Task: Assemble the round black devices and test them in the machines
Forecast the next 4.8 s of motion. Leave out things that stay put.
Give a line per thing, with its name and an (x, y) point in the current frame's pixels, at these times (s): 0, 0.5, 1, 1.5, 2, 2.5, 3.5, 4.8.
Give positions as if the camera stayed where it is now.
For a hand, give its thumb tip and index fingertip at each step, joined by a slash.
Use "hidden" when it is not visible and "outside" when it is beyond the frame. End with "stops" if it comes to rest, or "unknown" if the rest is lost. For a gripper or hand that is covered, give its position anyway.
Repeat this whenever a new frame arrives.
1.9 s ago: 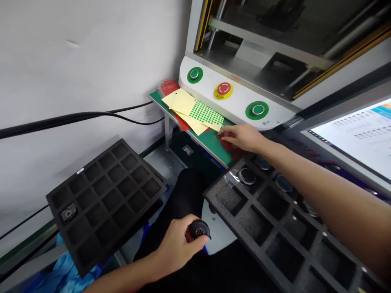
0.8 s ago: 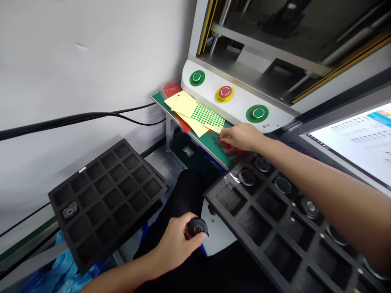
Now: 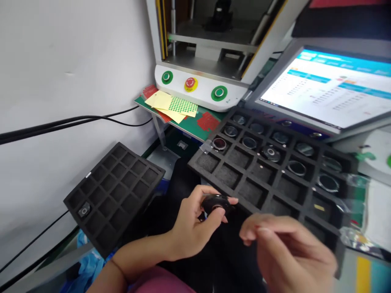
round black smartwatch: (217, 205) (304, 276) (245, 226) (274, 246) (286, 277) (293, 284) (286, 285) outside
small red sticker: hidden hidden hidden (288, 263) outside outside hidden hidden
left hand: (227, 208)/(221, 199) (293, 291)/(344, 262) (284, 244)/(286, 226) (277, 271)/(300, 224) outside/(316, 251) outside/(336, 263) outside/(345, 268) outside/(326, 286)
right hand: (259, 227)/(260, 234) outside (376, 289)/(349, 291) (332, 276)/(319, 285) outside (328, 292)/outside outside outside

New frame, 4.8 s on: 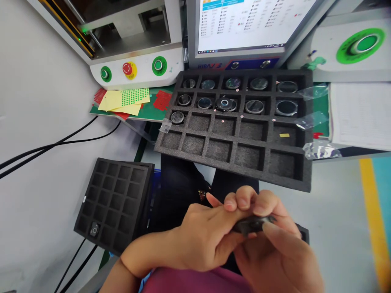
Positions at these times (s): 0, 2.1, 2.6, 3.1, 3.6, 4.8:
round black smartwatch: (252, 225) (207, 124) (203, 126) stops
left hand: (249, 237)/(255, 215) (208, 127)/(202, 120) (150, 104)/(153, 102) (153, 107)/(157, 106) stops
right hand: (255, 216)/(261, 218) (239, 142)/(237, 145) (154, 102)/(156, 100) (160, 100)/(160, 103) (161, 100)/(159, 103) (156, 103)/(159, 100)

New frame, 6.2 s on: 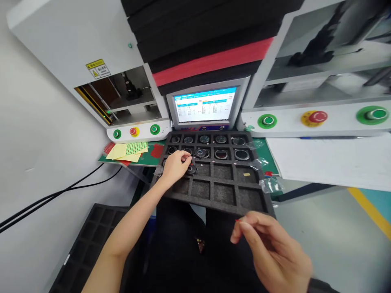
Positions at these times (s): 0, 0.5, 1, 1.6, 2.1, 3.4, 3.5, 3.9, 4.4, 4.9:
round black smartwatch: (201, 152) (205, 150) (206, 149) (205, 150) (233, 222) (249, 259) (250, 259) (254, 263) (256, 267) (254, 271)
small red sticker: (239, 221) (236, 223) (229, 234) (235, 248) (240, 241) (258, 267) (260, 267) (262, 270) (261, 276) (259, 287)
left hand: (190, 158)/(191, 158) (205, 150)/(199, 146) (210, 150)/(206, 145) (210, 146)/(206, 144) (246, 223)/(232, 219) outside/(259, 238) outside/(260, 238) outside/(263, 242) outside/(265, 245) outside/(266, 240)
right hand: (241, 221)/(239, 227) (245, 223)/(239, 232) (237, 233)/(234, 241) (243, 246)/(240, 260) (244, 239)/(240, 256) (256, 255)/(268, 279) (257, 256)/(268, 277) (260, 261)/(273, 284) (258, 266)/(270, 288) (264, 273)/(259, 277)

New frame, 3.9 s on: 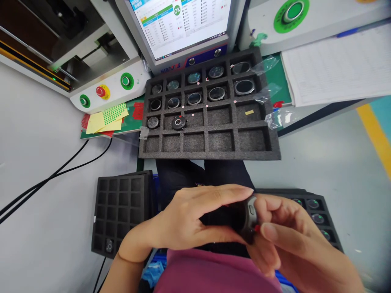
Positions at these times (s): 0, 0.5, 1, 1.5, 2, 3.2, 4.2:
round black smartwatch: (247, 218) (249, 222) (246, 227) (242, 212) (251, 222) (249, 216) (258, 202)
small red sticker: (258, 229) (256, 232) (252, 238) (241, 209) (261, 222) (254, 216) hidden
left hand: (249, 247)/(260, 193) (247, 247)/(263, 198) (246, 255)/(267, 196) (245, 229)/(254, 212) (251, 235)/(256, 232) (244, 226)/(250, 201) (230, 214)/(246, 216)
right hand: (257, 223)/(270, 237) (253, 227)/(266, 239) (260, 234)/(252, 221) (252, 213)/(237, 198) (259, 222)/(250, 219) (257, 216)/(246, 211) (256, 201)/(255, 196)

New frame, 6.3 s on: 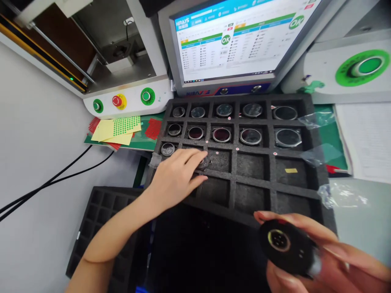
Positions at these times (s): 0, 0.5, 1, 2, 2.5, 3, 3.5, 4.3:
round black smartwatch: (202, 161) (200, 161) (200, 113) (205, 115) (205, 115) (205, 115) (206, 116) (120, 64)
round black smartwatch: (287, 247) (264, 173) (250, 127) (239, 116) (239, 116) (239, 116) (240, 117) (240, 122)
round smartwatch with silver rim: hidden hidden hidden hidden hidden (190, 132) (204, 143) (204, 143)
round smartwatch with lit digits: hidden hidden hidden outside (388, 8) (298, 90) (234, 148) (234, 148)
left hand: (206, 176)/(207, 157) (202, 169)/(203, 155) (207, 110)/(205, 107) (130, 30)/(122, 26) unknown

